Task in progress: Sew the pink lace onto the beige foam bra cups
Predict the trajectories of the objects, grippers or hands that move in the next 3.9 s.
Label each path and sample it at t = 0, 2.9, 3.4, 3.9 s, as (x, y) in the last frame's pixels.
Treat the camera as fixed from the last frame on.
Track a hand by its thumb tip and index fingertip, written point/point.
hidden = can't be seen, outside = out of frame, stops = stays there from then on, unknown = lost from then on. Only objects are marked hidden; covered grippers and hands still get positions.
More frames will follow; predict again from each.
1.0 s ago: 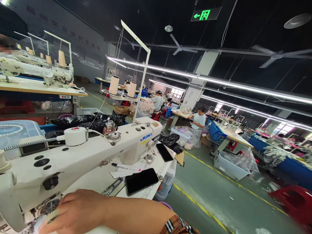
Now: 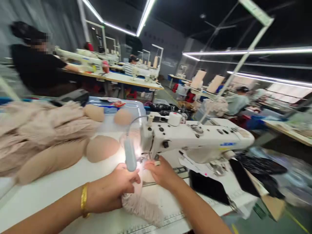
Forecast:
lace-covered beige bra cup: (141, 198) (135, 187) (137, 184) (140, 177)
right hand: (150, 168)/(143, 170) (146, 187)/(136, 194) (149, 180)/(140, 185) (152, 169)/(145, 170)

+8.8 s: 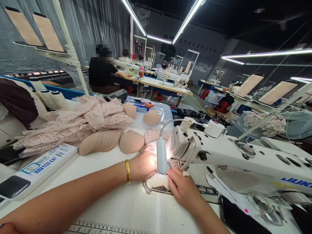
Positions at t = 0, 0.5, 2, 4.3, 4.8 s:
lace-covered beige bra cup: (159, 178) (154, 159) hidden hidden hidden
lace-covered beige bra cup: (153, 137) (150, 135) (139, 156) hidden hidden
pink lace piece: hidden hidden hidden (70, 118) (108, 180)
left hand: (159, 169)/(157, 172) (148, 140)/(148, 143) (154, 171)/(154, 177) (75, 111)/(80, 117) outside

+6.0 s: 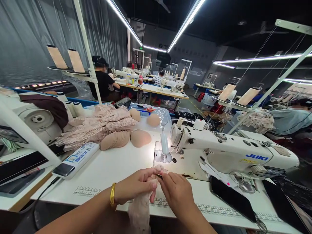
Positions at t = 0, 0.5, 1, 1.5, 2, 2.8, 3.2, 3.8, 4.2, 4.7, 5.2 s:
pink lace piece: (163, 178) (162, 173) (156, 182) (149, 184) (148, 180) (144, 188) (150, 207) (144, 154) (147, 153) (146, 153) (149, 151)
pink lace piece: (140, 207) (99, 161) stops
beige foam bra cup: (140, 138) (140, 138) (140, 138) (140, 138) (142, 139) (150, 170) (133, 220) (148, 162) (152, 157) stops
black thread snips: (159, 175) (195, 168) stops
left hand: (162, 184)/(165, 181) (142, 171)/(148, 164) (158, 164)/(157, 167) (151, 176)/(150, 171) (139, 142)/(143, 138) (144, 161)/(142, 157) (147, 209)/(158, 182) (148, 173)/(145, 174) (154, 165)/(153, 169) (158, 164)/(155, 169) (161, 163)/(161, 164)
right hand: (161, 178)/(161, 182) (177, 176)/(175, 166) (183, 173)/(163, 170) (166, 169)/(162, 174) (164, 162)/(161, 170) (159, 173)/(159, 172) (151, 192)/(145, 196) (158, 170)/(156, 176) (171, 168)/(162, 166) (170, 168)/(163, 164) (171, 166)/(164, 164)

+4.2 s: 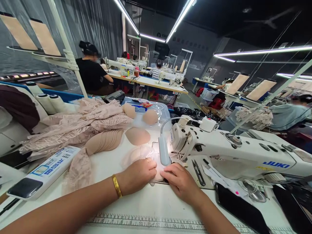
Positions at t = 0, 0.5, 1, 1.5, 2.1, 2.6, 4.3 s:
pink lace piece: (141, 157) (141, 157) (144, 155) (149, 156) (154, 163) (145, 177) (141, 202)
beige foam bra cup: (148, 162) (149, 160) (151, 159) (154, 160) (158, 167) (142, 184) (138, 231)
left hand: (150, 172)/(149, 178) (155, 171)/(152, 177) (159, 170)/(158, 170) (161, 166)/(162, 167) (159, 161)/(161, 163) (129, 179)/(141, 169) (147, 201)/(148, 190)
right hand: (171, 176)/(160, 174) (170, 176)/(161, 171) (171, 173)/(162, 170) (173, 172)/(165, 171) (171, 171)/(165, 169) (151, 181)/(154, 164) (156, 207)/(158, 183)

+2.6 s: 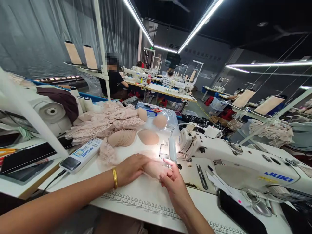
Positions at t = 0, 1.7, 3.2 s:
pink lace piece: (155, 169) (153, 185) (156, 186)
beige foam bra cup: (155, 170) (155, 194) (158, 190)
left hand: (142, 169)/(152, 163) (159, 181)/(159, 177) (157, 173)/(161, 171)
right hand: (161, 171)/(163, 160) (164, 191)/(166, 176) (172, 186)/(172, 172)

